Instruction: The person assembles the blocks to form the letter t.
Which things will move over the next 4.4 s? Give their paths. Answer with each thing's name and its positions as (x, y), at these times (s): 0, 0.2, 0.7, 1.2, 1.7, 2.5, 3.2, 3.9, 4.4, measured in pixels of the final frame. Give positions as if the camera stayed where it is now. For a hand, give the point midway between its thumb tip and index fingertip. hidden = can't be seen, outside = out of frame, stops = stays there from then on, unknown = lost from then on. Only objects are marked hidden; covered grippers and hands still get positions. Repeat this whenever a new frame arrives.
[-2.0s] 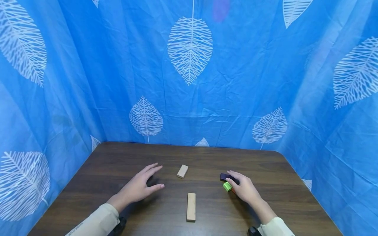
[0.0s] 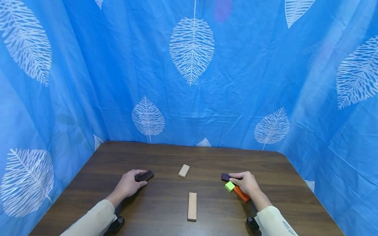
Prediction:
dark purple rectangular block: (145, 176) (146, 176) (151, 177) (163, 178) (179, 183) (186, 188) stops
left hand: (147, 178) (147, 178) (152, 178) (164, 179) (181, 183) (187, 190) (193, 192) stops

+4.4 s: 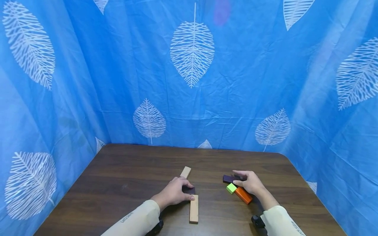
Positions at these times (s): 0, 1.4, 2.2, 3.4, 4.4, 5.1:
dark purple rectangular block: (230, 180) (227, 176) (211, 185) (202, 191) stops
left hand: (195, 195) (195, 196) (195, 195) (195, 195) (196, 195) (194, 186)
right hand: (235, 178) (230, 179) (213, 186) (202, 194) (198, 198) (198, 198)

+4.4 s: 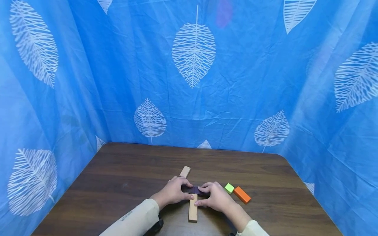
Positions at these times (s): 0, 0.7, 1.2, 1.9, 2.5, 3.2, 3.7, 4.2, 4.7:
short light wooden block: (185, 172) (185, 172) (185, 172) (185, 172) (186, 173) (193, 177) (194, 179) stops
left hand: (195, 195) (193, 185) (185, 169) (187, 169) (187, 172) (194, 176) (195, 178) stops

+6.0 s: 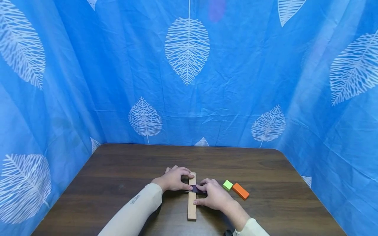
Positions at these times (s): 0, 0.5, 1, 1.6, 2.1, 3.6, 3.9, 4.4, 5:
small lime green block: (228, 185) (228, 185) (228, 185) (227, 185) (227, 185) (196, 226) (193, 225) stops
right hand: (196, 196) (216, 184) (230, 187) (228, 187) (227, 187) (195, 229) stops

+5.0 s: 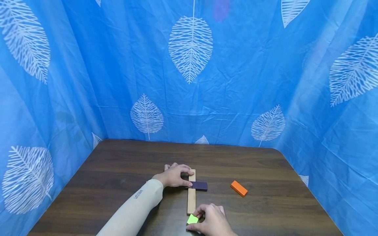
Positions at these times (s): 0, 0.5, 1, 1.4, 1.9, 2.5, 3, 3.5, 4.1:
orange rectangular block: (239, 188) (239, 188) (239, 188) (239, 188) (239, 188) (239, 188) (238, 189) (230, 198) (215, 217)
right hand: (191, 224) (193, 223) (216, 199) (235, 189) (242, 188) (240, 190) (240, 192) (230, 201) (217, 220)

